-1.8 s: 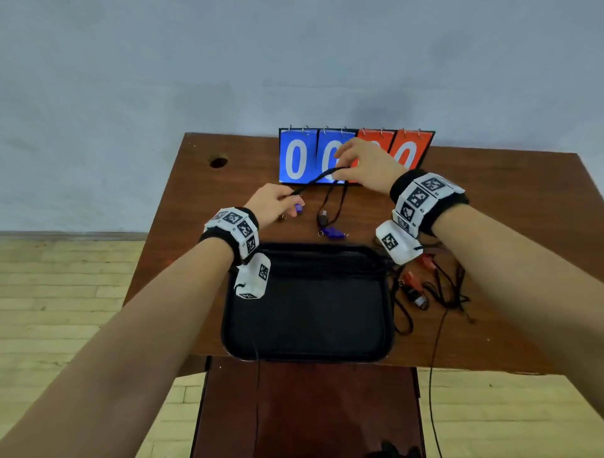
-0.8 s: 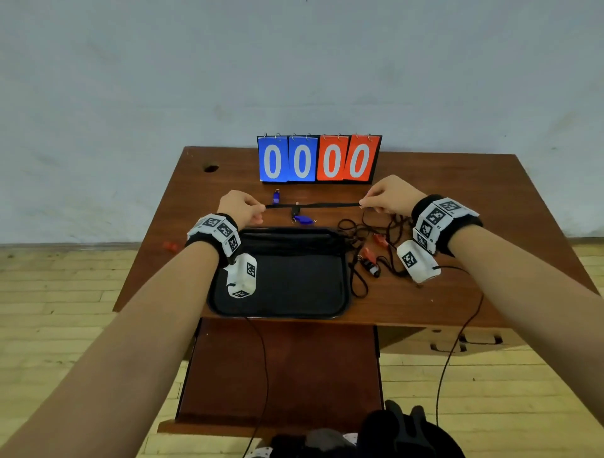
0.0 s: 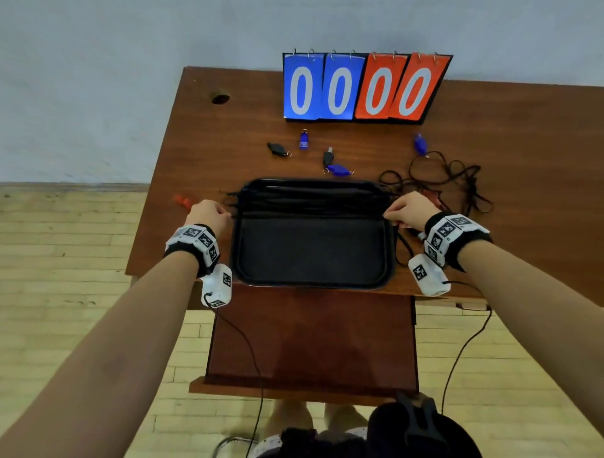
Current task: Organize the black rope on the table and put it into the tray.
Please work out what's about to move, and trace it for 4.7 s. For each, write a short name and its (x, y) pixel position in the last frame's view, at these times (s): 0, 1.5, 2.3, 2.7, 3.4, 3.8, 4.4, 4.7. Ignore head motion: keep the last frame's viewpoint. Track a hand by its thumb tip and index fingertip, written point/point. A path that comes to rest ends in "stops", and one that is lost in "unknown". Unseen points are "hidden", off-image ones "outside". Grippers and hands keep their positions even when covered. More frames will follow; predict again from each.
black lanyard rope: (311, 215) (312, 216) (308, 216) (298, 212) (298, 200) stops
left hand: (228, 213)/(228, 221) (230, 206)/(221, 205) (222, 201)/(220, 201) (231, 195)/(223, 193) (222, 185)/(224, 185) (252, 188)/(243, 187) (238, 183)/(235, 183) (232, 188)/(236, 189)
right hand: (385, 215)/(385, 220) (386, 213)/(397, 213) (383, 208)/(400, 212) (330, 206)/(334, 204) (331, 196)/(332, 196) (331, 199)/(331, 198) (329, 205)/(327, 196) (335, 203)/(332, 197)

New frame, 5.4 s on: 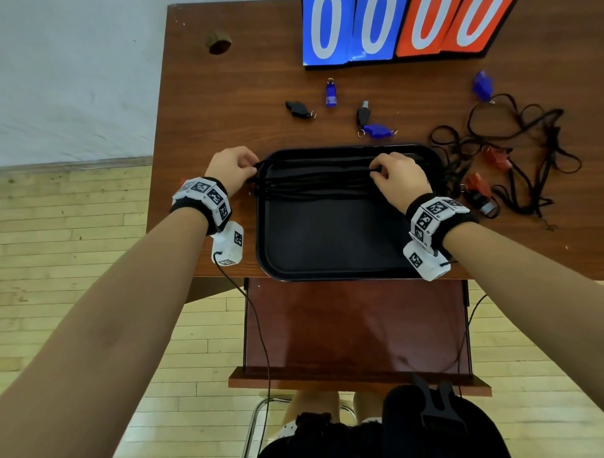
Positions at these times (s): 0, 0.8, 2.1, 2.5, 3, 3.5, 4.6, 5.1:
black lanyard rope: (328, 172) (349, 176) (350, 177) (362, 176) (360, 175) (364, 175) (349, 172) (349, 172)
left hand: (254, 167)/(258, 163) (258, 176)/(262, 169) (244, 170)/(249, 169) (241, 174)/(243, 170) (251, 170)/(253, 168) (250, 167)/(256, 166) (296, 198)/(299, 163) (288, 189)/(294, 161)
right hand: (373, 172)/(372, 167) (283, 180)/(283, 178) (275, 178)/(271, 178) (299, 176)/(295, 171) (296, 173)/(295, 172) (304, 172)/(306, 170) (346, 207)/(349, 188) (419, 188)/(421, 156)

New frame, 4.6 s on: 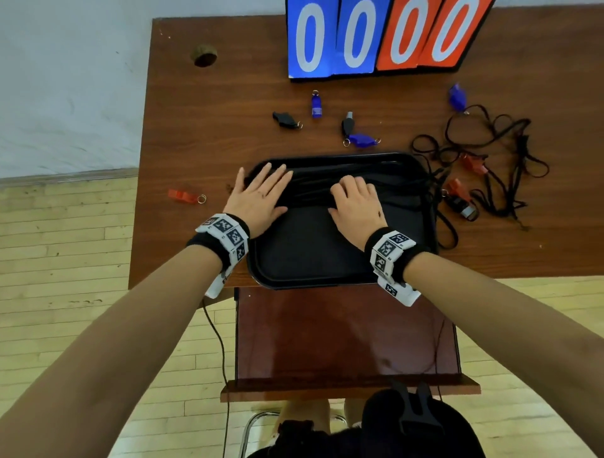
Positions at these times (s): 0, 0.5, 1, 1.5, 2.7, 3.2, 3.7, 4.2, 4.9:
black lanyard rope: (497, 125) (497, 125) (497, 125) (497, 125) (522, 157) (512, 149) (516, 136) (528, 135) (551, 64)
left hand: (285, 206)/(288, 172) (277, 198)/(283, 170) (333, 185)/(339, 140) (481, 157)/(482, 131) (523, 162)/(525, 153) (512, 156)/(511, 157) (506, 163)/(506, 163) (536, 143)/(557, 118) outside
right hand: (335, 213)/(337, 195) (404, 193)/(404, 163) (450, 182)/(468, 152) (532, 160)/(532, 151) (580, 162)/(563, 157) (532, 166)/(543, 154) (542, 152)/(546, 157) (562, 140)/(559, 144) outside

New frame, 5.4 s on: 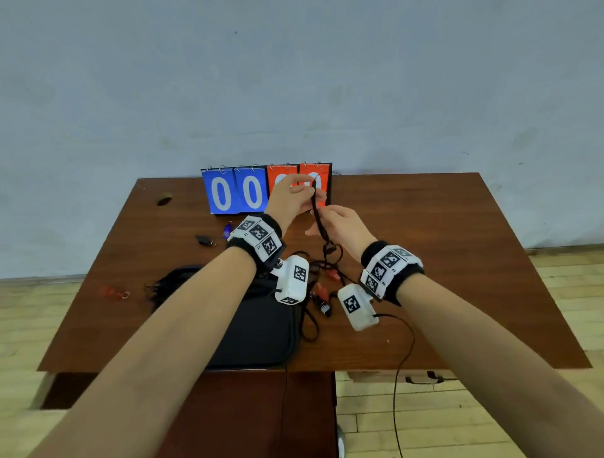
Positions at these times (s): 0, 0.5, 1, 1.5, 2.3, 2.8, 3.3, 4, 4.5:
black lanyard rope: (322, 229) (279, 218) (243, 234) (217, 236) (220, 287) (222, 298) (219, 301) (230, 298) hidden
left hand: (311, 190)/(313, 181) (244, 199)/(246, 195) (195, 206)/(196, 202) (176, 217)/(178, 212) (145, 293)/(144, 288) (146, 314)/(147, 308) (150, 303)/(148, 300) (161, 277)/(155, 269) (283, 260)/(280, 254)
right hand: (319, 211)/(311, 214) (284, 216)/(280, 218) (258, 233)/(249, 234) (231, 240)/(233, 250) (284, 278)/(289, 288) (287, 299)/(289, 304) (291, 295)/(293, 296) (306, 286)/(318, 284) (376, 280)/(387, 275)

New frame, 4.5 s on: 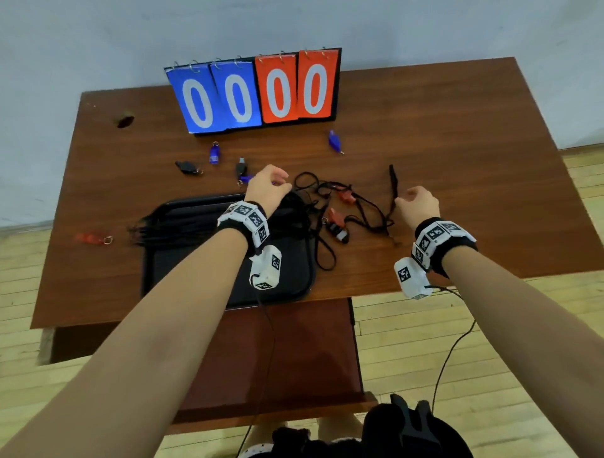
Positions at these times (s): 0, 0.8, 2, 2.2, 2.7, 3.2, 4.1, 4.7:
black lanyard rope: (391, 208) (407, 175) (306, 211) (287, 206) (249, 200) (217, 190) (251, 202) (254, 173)
left hand: (290, 184)/(286, 177) (410, 184)/(400, 170) (306, 176)/(323, 177) (284, 182)/(299, 181) (238, 172)/(242, 168) (165, 157)/(166, 136) (172, 179)/(173, 167) (156, 154)/(156, 141)
right hand: (399, 199)/(410, 192) (418, 146)/(426, 148) (342, 138)/(344, 138) (327, 151)/(329, 151) (257, 165)/(254, 176) (211, 190)/(217, 192) (291, 224)/(293, 219) (312, 181)/(304, 186)

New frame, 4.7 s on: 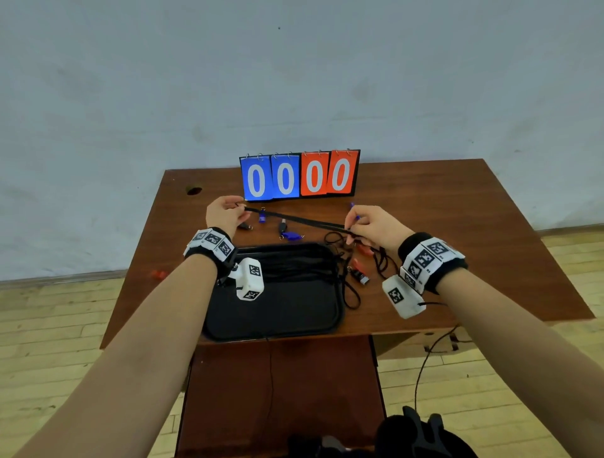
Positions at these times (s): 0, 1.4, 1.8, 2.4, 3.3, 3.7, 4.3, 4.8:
black lanyard rope: (310, 223) (268, 282) (266, 284) (270, 284) hidden hidden hidden hidden
black lanyard rope: (338, 240) (338, 240) (338, 240) (338, 240) (338, 240) (372, 240) (358, 210) (345, 196)
left hand: (242, 209)/(242, 201) (192, 288)/(194, 282) (193, 289)/(194, 283) (187, 278)/(179, 266) (340, 242)/(344, 237) (354, 240)/(352, 241) (362, 186)/(371, 193) (344, 157)/(356, 158)
right hand: (352, 227)/(347, 230) (334, 279)/(336, 282) (328, 275)/(333, 278) (334, 277)/(345, 272) (390, 263)/(397, 255) (403, 250)/(402, 249) (363, 213)/(359, 214) (343, 224)/(335, 217)

